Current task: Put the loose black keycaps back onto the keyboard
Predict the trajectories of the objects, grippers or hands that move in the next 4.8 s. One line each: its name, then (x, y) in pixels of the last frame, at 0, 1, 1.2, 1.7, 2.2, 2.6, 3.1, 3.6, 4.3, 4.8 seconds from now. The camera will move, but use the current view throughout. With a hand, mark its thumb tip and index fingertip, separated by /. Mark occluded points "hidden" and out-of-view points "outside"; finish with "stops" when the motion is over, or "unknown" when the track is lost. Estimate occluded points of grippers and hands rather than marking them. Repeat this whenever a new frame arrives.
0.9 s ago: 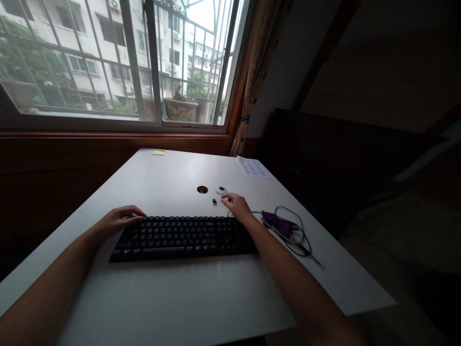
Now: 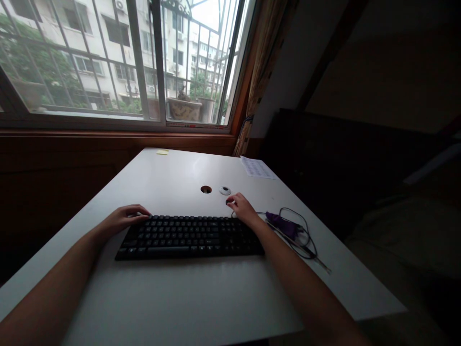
black keycap: (228, 203) (231, 218) (231, 218) (231, 217) (234, 217) hidden hidden hidden hidden hidden
right hand: (229, 204)/(226, 202) (233, 219)/(229, 217) (233, 219)/(229, 218) (234, 219)/(228, 218) (235, 216)/(234, 214) (233, 216)/(234, 218) (232, 217)/(235, 213) (234, 216)/(237, 209) stops

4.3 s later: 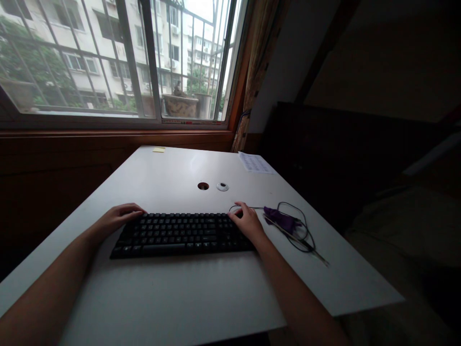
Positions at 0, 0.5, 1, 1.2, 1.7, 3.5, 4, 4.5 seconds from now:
black keyboard: (187, 234) (187, 234) (187, 234) (187, 234) (190, 234) (191, 217) stops
left hand: (143, 213)/(146, 216) (143, 213)/(146, 216) (144, 213)/(147, 216) (144, 213)/(146, 216) (134, 206)/(133, 213) (137, 199)/(133, 203) (137, 200)/(131, 203) unknown
right hand: (232, 212)/(235, 204) (232, 212)/(235, 204) (232, 212)/(234, 205) (232, 212)/(234, 206) (250, 206)/(249, 210) (252, 205)/(249, 204) stops

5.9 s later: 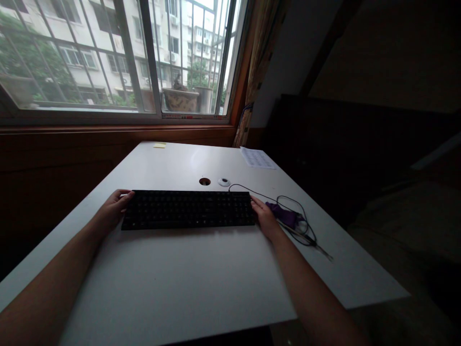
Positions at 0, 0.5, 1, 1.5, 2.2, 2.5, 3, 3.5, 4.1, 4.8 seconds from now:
left hand: (136, 194)/(133, 194) (138, 193)/(135, 194) (137, 194)/(134, 194) (139, 196)/(135, 194) (143, 201)/(136, 192) (144, 202)/(136, 192) (151, 202)/(148, 196) (163, 214)/(169, 211) (165, 215)/(170, 209) (174, 219)/(179, 201)

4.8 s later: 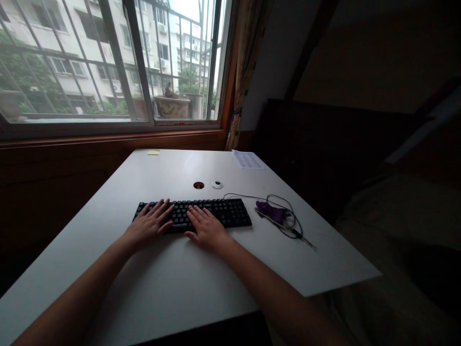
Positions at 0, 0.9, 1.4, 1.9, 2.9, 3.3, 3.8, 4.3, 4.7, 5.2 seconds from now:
black keyboard: (193, 214) (193, 214) (193, 214) (193, 215) (193, 218) (195, 219) (196, 217) (198, 221) (207, 219) (208, 219)
left hand: (171, 223)/(175, 206) (171, 224)/(174, 206) (171, 224)/(174, 206) (145, 211)/(146, 202) (142, 210)/(140, 203) (145, 211)/(144, 205) (144, 210)/(143, 205) (143, 209)/(142, 205) (145, 211)/(144, 207) (147, 212)/(147, 209)
right hand: (185, 234)/(187, 212) (187, 231)/(189, 211) (186, 234)/(188, 212) (244, 212)/(240, 203) (275, 215)/(274, 211) (254, 210)/(256, 203) (225, 228)/(221, 204) (219, 238)/(217, 207) (223, 242)/(230, 211) (200, 237)/(198, 203)

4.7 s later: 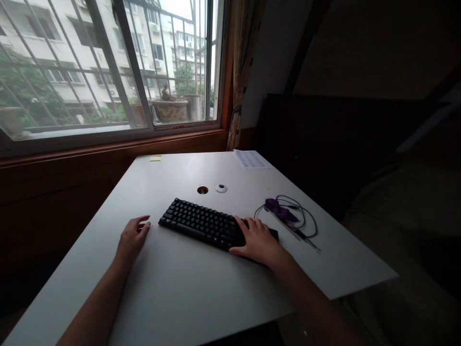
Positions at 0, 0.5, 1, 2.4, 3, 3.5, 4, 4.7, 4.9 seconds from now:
black keyboard: (213, 226) (214, 226) (226, 218) (262, 211) stops
purple cloth: (279, 210) (279, 210) (279, 210) (279, 210) (284, 202) (275, 203) (277, 205) (281, 207) (281, 207)
left hand: (150, 222)/(149, 217) (152, 224)/(152, 219) (153, 224)/(153, 220) (153, 225)/(154, 222) (153, 226)/(155, 223) stops
right hand: (231, 250)/(235, 216) (207, 246)/(202, 210) (213, 230)/(213, 200) (244, 205)/(257, 191) (277, 196)/(286, 194) (268, 202)/(274, 207) (261, 210)/(269, 199) (256, 218)/(265, 203) unknown

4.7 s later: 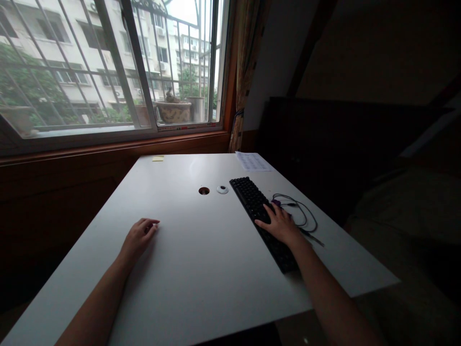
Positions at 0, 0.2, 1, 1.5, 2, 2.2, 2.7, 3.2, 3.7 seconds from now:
left hand: (158, 225)/(160, 224) (158, 225)/(160, 224) (157, 225)/(160, 224) (165, 235)/(167, 220) (182, 251)/(187, 221) (185, 252)/(190, 223) unknown

